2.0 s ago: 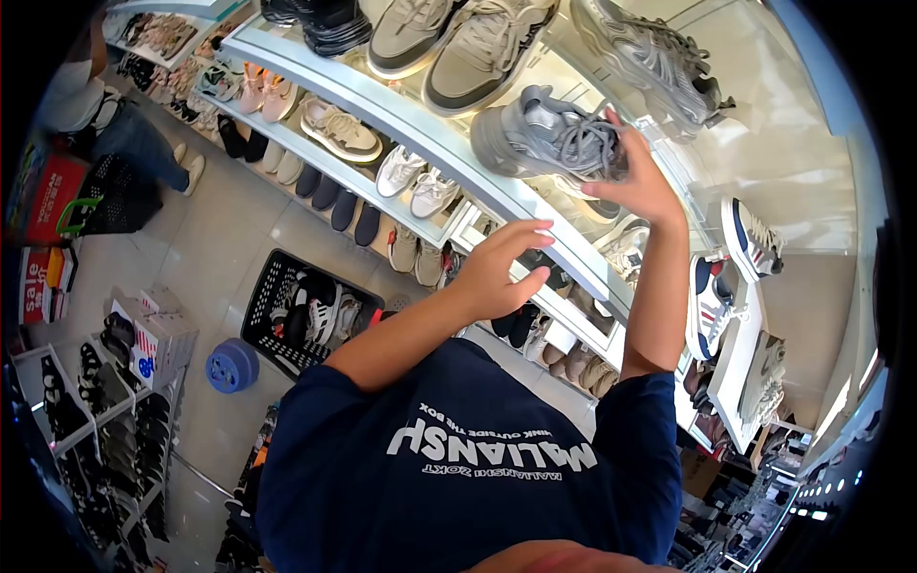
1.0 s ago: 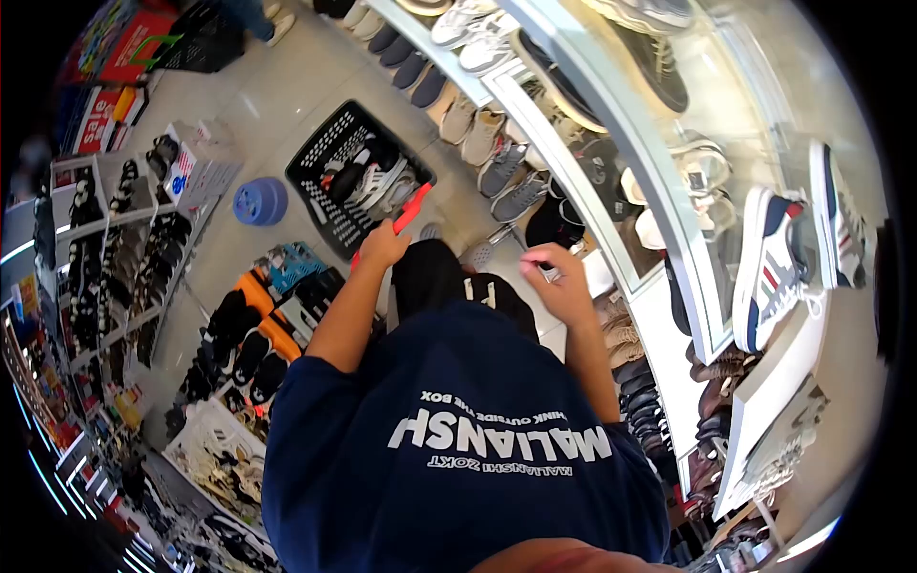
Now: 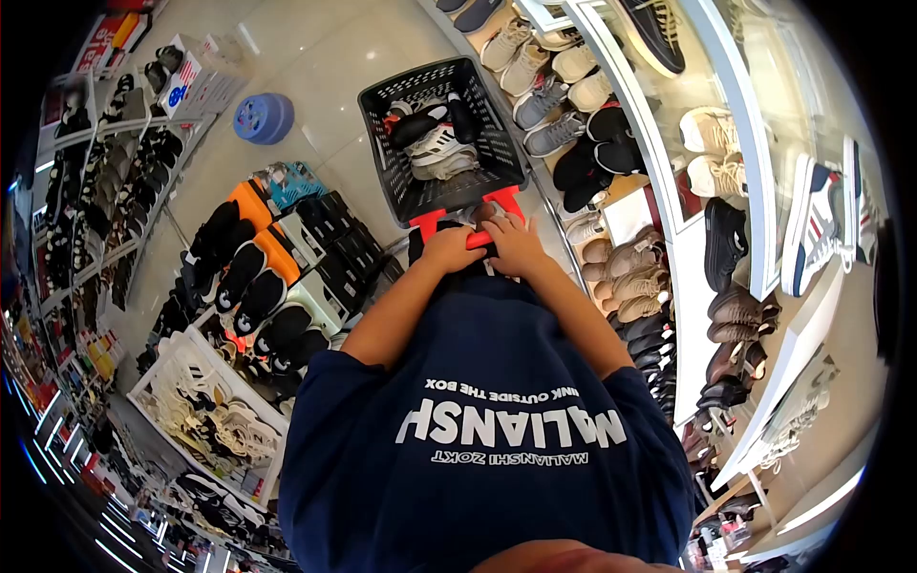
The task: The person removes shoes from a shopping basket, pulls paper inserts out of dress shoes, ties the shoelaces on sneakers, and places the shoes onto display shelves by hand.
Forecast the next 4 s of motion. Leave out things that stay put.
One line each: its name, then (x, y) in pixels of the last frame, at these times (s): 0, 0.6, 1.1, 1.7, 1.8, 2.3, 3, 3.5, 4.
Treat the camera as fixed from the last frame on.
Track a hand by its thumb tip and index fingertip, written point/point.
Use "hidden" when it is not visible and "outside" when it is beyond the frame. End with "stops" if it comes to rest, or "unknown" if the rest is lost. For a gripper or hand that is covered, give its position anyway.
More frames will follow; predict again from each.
black shopping basket with red handle: (440, 140) (463, 158) (469, 215) (481, 247) (486, 254) (521, 311) (484, 259) stops
black leather loafer: (413, 130) (413, 130) (413, 130) (413, 130) (413, 130) (413, 130) (413, 130) (504, 305) (520, 324)
black leather loafer: (461, 117) (461, 117) (461, 117) (461, 117) (461, 117) (461, 117) (461, 117) (529, 284) (537, 311)
left hand: (485, 253)/(471, 240) (476, 278)/(459, 257) outside outside outside (549, 419)/(549, 420) (519, 345)/(506, 345) (514, 331)/(493, 335) (522, 341)/(525, 338)
right hand: (491, 259)/(486, 225) (488, 278)/(483, 260) (524, 317)/(522, 309) (545, 358)/(543, 346) (549, 365)/(547, 353) (575, 397)/(574, 390) (549, 336)/(551, 332) (544, 302)/(551, 298) (542, 329)/(538, 326)

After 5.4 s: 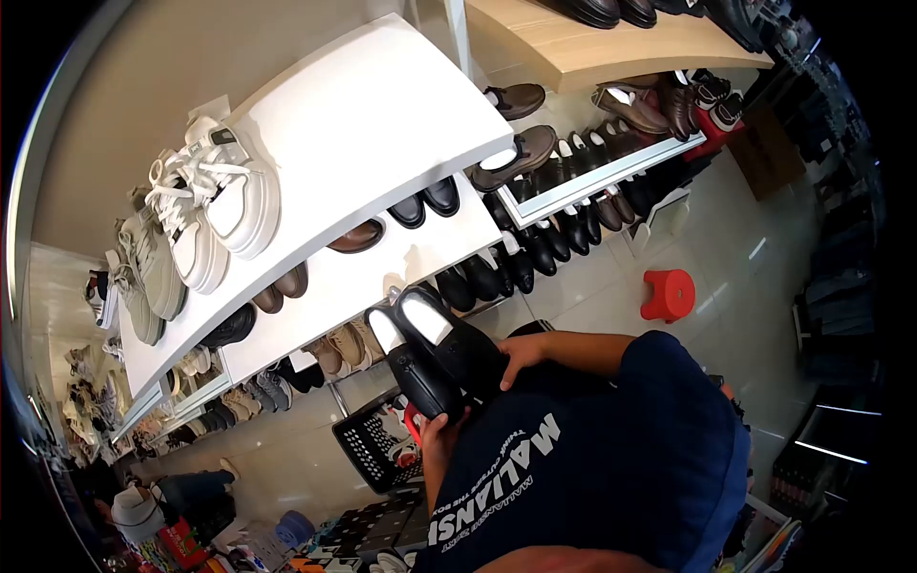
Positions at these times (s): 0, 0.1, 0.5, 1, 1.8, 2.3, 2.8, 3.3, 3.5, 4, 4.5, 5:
black shopping basket with red handle: (380, 441) (380, 441) (380, 441) (380, 441) (380, 441) (380, 441) (380, 441) (380, 441) (380, 441) (386, 455) (354, 458) (324, 471)
black leather loafer: (411, 365) (433, 350) (507, 327) (568, 251) (606, 148) (590, 136) (579, 135) (579, 135) (579, 135) (579, 135) (579, 135) hidden
black leather loafer: (451, 341) (483, 336) (563, 329) (619, 252) (650, 139) (626, 121) (615, 133) (606, 125) (606, 125) (606, 125) (606, 125) hidden
left hand: (444, 415)/(437, 393) (457, 406)/(454, 383) (510, 391)/(514, 369) (578, 313)/(561, 295) (624, 193)/(609, 186) (608, 158)/(598, 161) (600, 204)/(589, 201) (516, 412)/(505, 422) (468, 428)/(452, 440) (432, 444)/(433, 448) (403, 457)/(405, 463) (375, 470)/(378, 475)
right hand: (506, 390)/(486, 381) (521, 390)/(503, 378) (572, 392)/(550, 363) (622, 318)/(603, 293) (653, 196)/(637, 175) (632, 156)/(619, 132) (623, 158)/(621, 131) (633, 168)/(638, 153) (617, 190)/(617, 181) (513, 328)/(509, 322) (415, 393)/(412, 388) (338, 465)/(338, 461)

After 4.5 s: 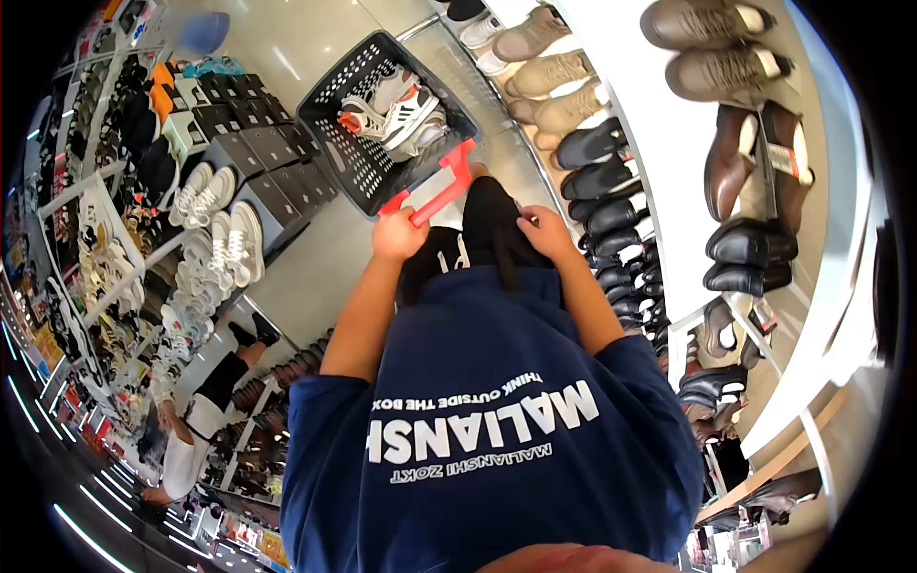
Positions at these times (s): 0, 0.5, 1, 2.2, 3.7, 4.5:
black shopping basket with red handle: (387, 125) (361, 97) (354, 87) (294, 17) (287, 13) (287, 13)
white sneaker with orange lining: (408, 115) (408, 115) (408, 115) (408, 115) outside outside
white sneaker with orange lining: (361, 120) (361, 120) (361, 120) (361, 120) (361, 120) (269, 14)
left hand: (424, 215)/(414, 216) (388, 176)/(378, 178) (382, 186)/(388, 167) (270, 72)/(273, 67) (275, 27)/(267, 30) (264, 8)/(260, 8)
right hand: (521, 221)/(524, 211) (384, 126)/(388, 120) (364, 128)/(379, 128) (272, 38)/(289, 40) (282, 8)/(305, 9) (277, 3)/(282, 9)

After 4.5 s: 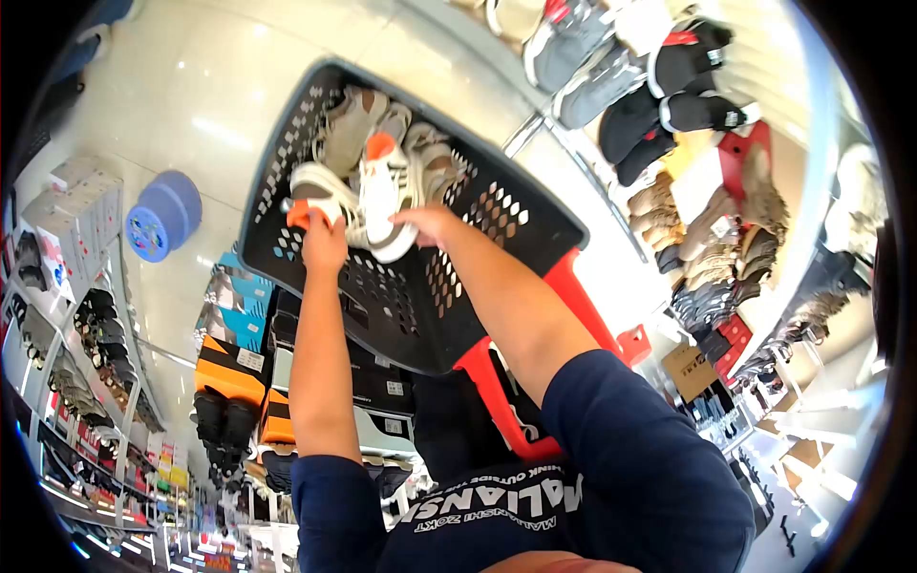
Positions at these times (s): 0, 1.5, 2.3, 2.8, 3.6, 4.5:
white sneaker with orange lining: (387, 198) (744, 195) (764, 224) (760, 249) (794, 263) (776, 263)
white sneaker with orange lining: (324, 201) outside hidden hidden hidden hidden
right hand: (390, 221)/(394, 220) (782, 526)/(830, 473) (816, 492)/(852, 441) unknown

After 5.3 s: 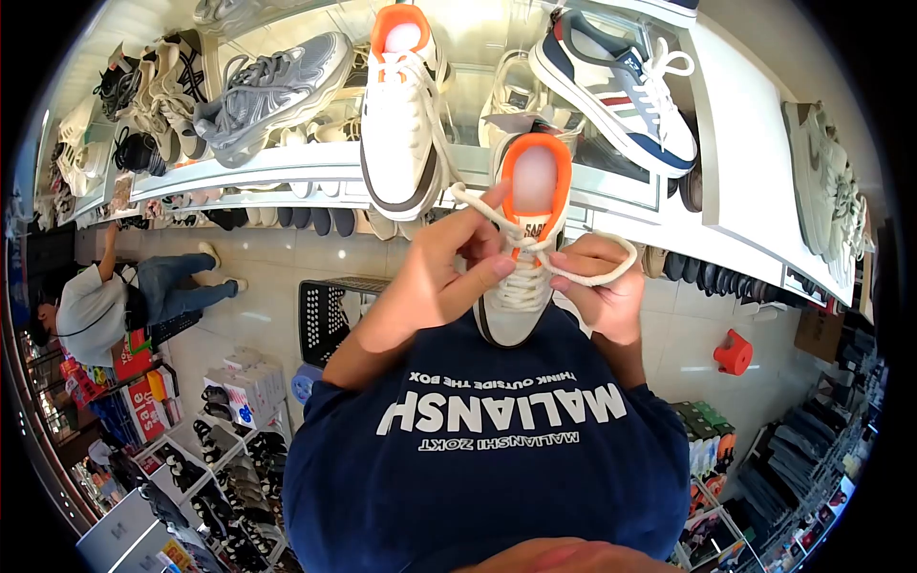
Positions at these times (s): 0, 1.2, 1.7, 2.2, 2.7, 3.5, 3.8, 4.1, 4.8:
white sneaker with orange lining: (524, 236) (523, 228) (527, 229) (528, 230) (529, 228) (527, 228) (527, 230) (525, 225) (499, 21)
left hand: (509, 266)/(503, 188) (518, 245)/(531, 210) (532, 259)/(522, 247) (519, 254)/(533, 231) (517, 249)/(534, 231) (482, 240)/(473, 236) (478, 235)/(469, 229) (511, 303)/(491, 234) (492, 73)/(492, 28)
right hand: (548, 279)/(551, 253) (537, 246)/(530, 227) (544, 248)/(541, 220) (555, 237)/(553, 221) (543, 264)/(557, 236) (573, 249)/(590, 255) (578, 253)/(587, 252) (525, 319)/(557, 231) (490, 136)/(528, 11)

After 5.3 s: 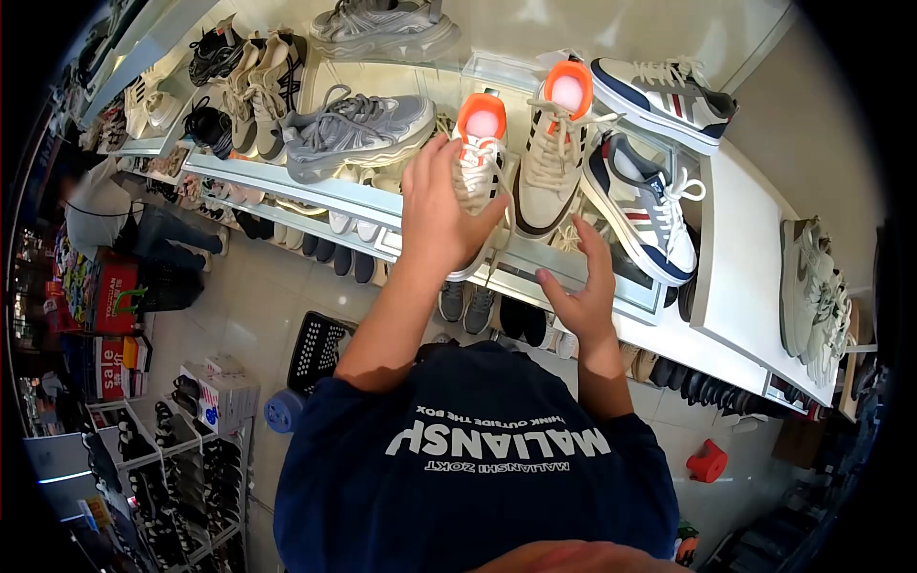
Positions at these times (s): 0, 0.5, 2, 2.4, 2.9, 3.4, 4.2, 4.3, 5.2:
white sneaker with orange lining: (474, 175) (451, 238) (563, 336) (567, 329) (566, 319) (576, 322) stops
left hand: (497, 200)/(456, 138) (474, 302)/(420, 236) (568, 347)/(574, 306) (572, 326)/(574, 315) (527, 304)/(530, 299) (540, 317)/(541, 320) (581, 359)/(599, 347) (576, 361)/(587, 351) (579, 375)/(555, 347)
right hand: (542, 273)/(579, 220) (465, 307)/(495, 244) (576, 347)/(592, 331) (576, 359)/(589, 342) (618, 356)/(623, 348) (589, 340)/(599, 324) (581, 356)/(602, 373) (579, 359)/(598, 368) (572, 356)/(581, 344)

